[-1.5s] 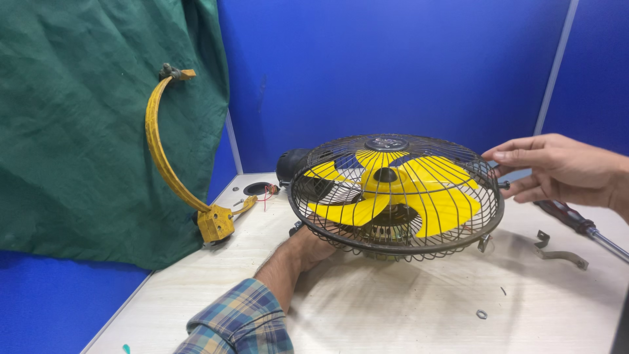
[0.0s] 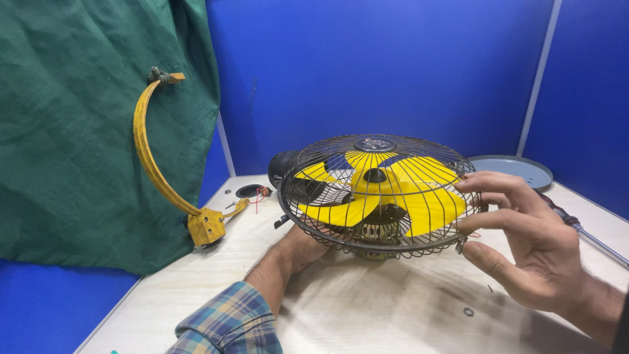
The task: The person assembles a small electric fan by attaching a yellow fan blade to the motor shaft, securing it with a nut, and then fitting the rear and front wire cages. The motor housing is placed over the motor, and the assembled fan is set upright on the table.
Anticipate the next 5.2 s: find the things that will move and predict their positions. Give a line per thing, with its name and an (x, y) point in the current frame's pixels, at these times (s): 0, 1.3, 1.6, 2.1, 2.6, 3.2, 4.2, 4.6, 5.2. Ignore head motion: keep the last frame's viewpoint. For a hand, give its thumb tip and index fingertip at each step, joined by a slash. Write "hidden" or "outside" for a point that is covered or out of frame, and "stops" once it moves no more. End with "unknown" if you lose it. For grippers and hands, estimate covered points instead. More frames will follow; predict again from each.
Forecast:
caged fan with yellow blades and motor: (379, 197) (383, 193) (381, 193) (381, 197) (383, 197) (385, 195) (395, 190) (395, 194) (395, 196)
left hand: (351, 227)/(355, 226) (370, 238)/(370, 212) (378, 242)/(380, 219) (371, 234)/(379, 221) (371, 238)/(376, 226) (380, 238)/(380, 223) (390, 246)/(384, 227) (379, 238)/(381, 226) (389, 239)/(389, 216)
right hand: (467, 249)/(459, 227) (488, 203)/(486, 166) (489, 191)/(491, 161) (427, 273)/(409, 222) (411, 269)/(420, 237) (425, 258)/(454, 243) (505, 187)/(493, 165) (439, 267)/(437, 228) (395, 272)/(409, 225)

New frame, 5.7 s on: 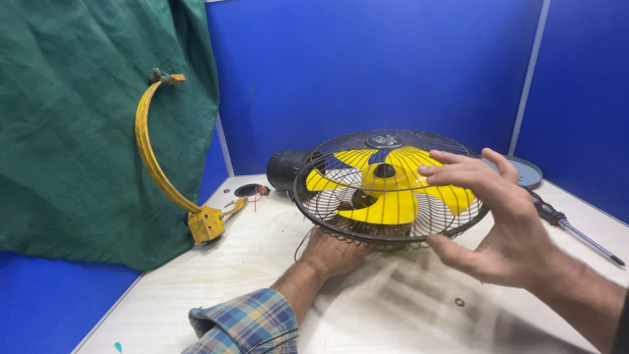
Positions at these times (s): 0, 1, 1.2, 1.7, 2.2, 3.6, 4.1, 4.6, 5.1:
caged fan with yellow blades and motor: (390, 189) (392, 185) (388, 182) (388, 181) (391, 182) (402, 189) (398, 180) (388, 157) (391, 144)
left hand: (375, 240)/(378, 224) (408, 229)/(389, 193) (383, 226)/(374, 199) (385, 235)/(370, 204) (387, 240)/(367, 197) (381, 236)/(375, 219) (403, 221)/(386, 212) (363, 180)/(381, 207) (384, 183)/(395, 191)
right hand: (435, 237)/(433, 184) (369, 235)/(364, 209) (356, 233)/(367, 226) (352, 229)/(371, 229) (345, 233)/(370, 229) (436, 219)/(429, 200) (414, 240)/(406, 219) (418, 213)/(407, 199) (435, 195)/(421, 183)

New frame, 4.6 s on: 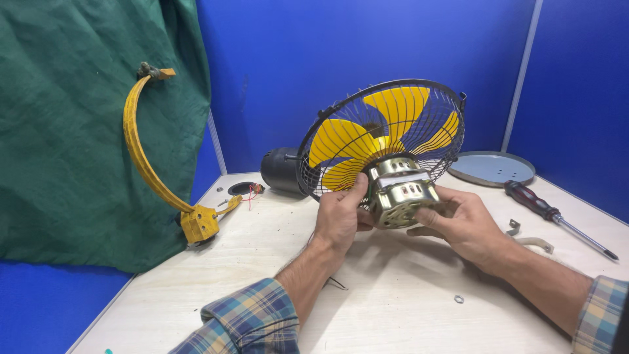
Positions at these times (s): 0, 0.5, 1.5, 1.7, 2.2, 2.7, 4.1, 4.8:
caged fan with yellow blades and motor: (385, 154) (388, 141) (389, 146) (390, 146) (408, 150) (415, 163) (414, 190) (414, 192)
bent metal bracket: (529, 241) (529, 241) (529, 241) (529, 241) (529, 241) (529, 241) (529, 241) (546, 233)
left hand: (360, 178)/(378, 205) (381, 180)/(392, 188) (378, 186)/(391, 193) (378, 190)/(388, 198) (375, 162)/(397, 191) (383, 155)/(404, 180) (422, 156)/(380, 130) (423, 167)/(382, 135)
right hand: (415, 211)/(403, 196) (432, 192)/(418, 180) (416, 217)/(414, 183) (419, 213)/(415, 183) (444, 183)/(443, 155) (420, 188)/(454, 117) (537, 193)/(535, 191) (523, 225)/(530, 219)

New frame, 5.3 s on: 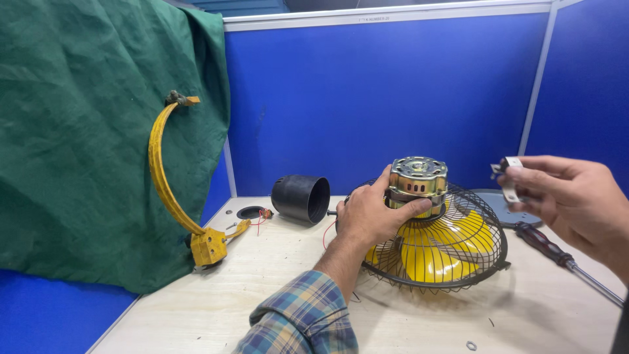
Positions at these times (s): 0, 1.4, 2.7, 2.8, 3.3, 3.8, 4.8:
bent metal bracket: (511, 180) (441, 133) (434, 141) (432, 142) (431, 143) (432, 144) (424, 146)
left hand: (429, 206)/(391, 168) (424, 181)/(405, 156) (423, 182)/(407, 159) (424, 182)/(407, 158) (423, 183)/(404, 158) (447, 191)/(445, 149) (436, 180)/(449, 156)
right hand: (517, 169)/(502, 169) (449, 136)/(436, 136) (439, 142)/(431, 142) (439, 145)/(431, 142) (437, 152)/(430, 146) (442, 155)/(431, 143) (436, 154)/(429, 141)

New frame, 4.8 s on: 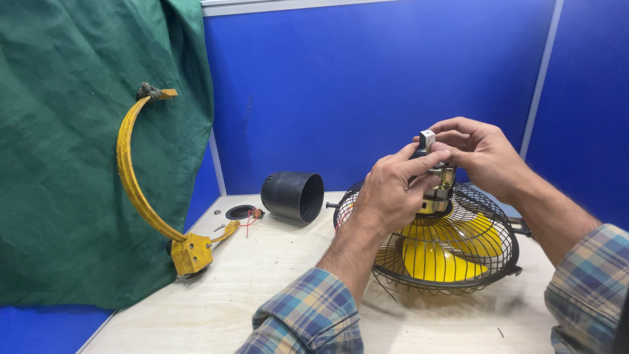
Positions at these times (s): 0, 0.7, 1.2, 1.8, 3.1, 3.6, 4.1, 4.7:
red and black screwdriver: (550, 241) (550, 241) (605, 251) hidden (511, 74) (498, 69) (505, 65) (521, 65)
left hand: (438, 177)/(452, 151) (431, 176)/(441, 151) (440, 175)/(429, 161) (441, 169)/(433, 173) (452, 164)/(442, 159) (450, 168)/(439, 160) (451, 171)/(441, 161) (448, 173)/(440, 161)
right hand: (437, 148)/(429, 134) (518, 211)/(539, 210) (545, 219)/(542, 192) (619, 54)/outside (513, 26)/outside (466, 24)/outside (494, 27)/outside (509, 30)/outside

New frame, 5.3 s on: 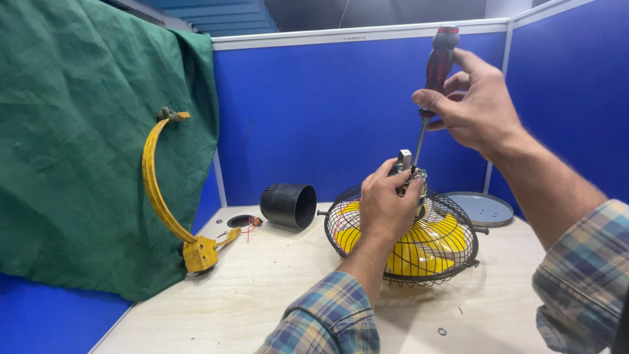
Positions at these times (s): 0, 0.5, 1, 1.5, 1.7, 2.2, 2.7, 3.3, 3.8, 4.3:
red and black screwdriver: (429, 108) (411, 110) (433, 107) (422, 111) (434, 107) (420, 108) (422, 108) (417, 105) (414, 108) (426, 109)
left hand: (421, 181)/(415, 174) (421, 180)/(414, 172) (421, 180)/(414, 168) (423, 172)/(411, 170) (416, 166)/(409, 168) (417, 165)/(410, 163) (417, 167)/(414, 173) (412, 164)/(405, 167) (416, 166)/(405, 167) (420, 169)/(407, 169)
right hand: (422, 98)/(438, 54) (410, 139)/(407, 131) (414, 137)/(418, 136) (404, 143)/(414, 142) (414, 140)/(415, 140) (408, 145)/(414, 142) (410, 138)/(409, 134) (402, 137)/(408, 136) (401, 139)/(410, 135) (405, 139)/(425, 138)

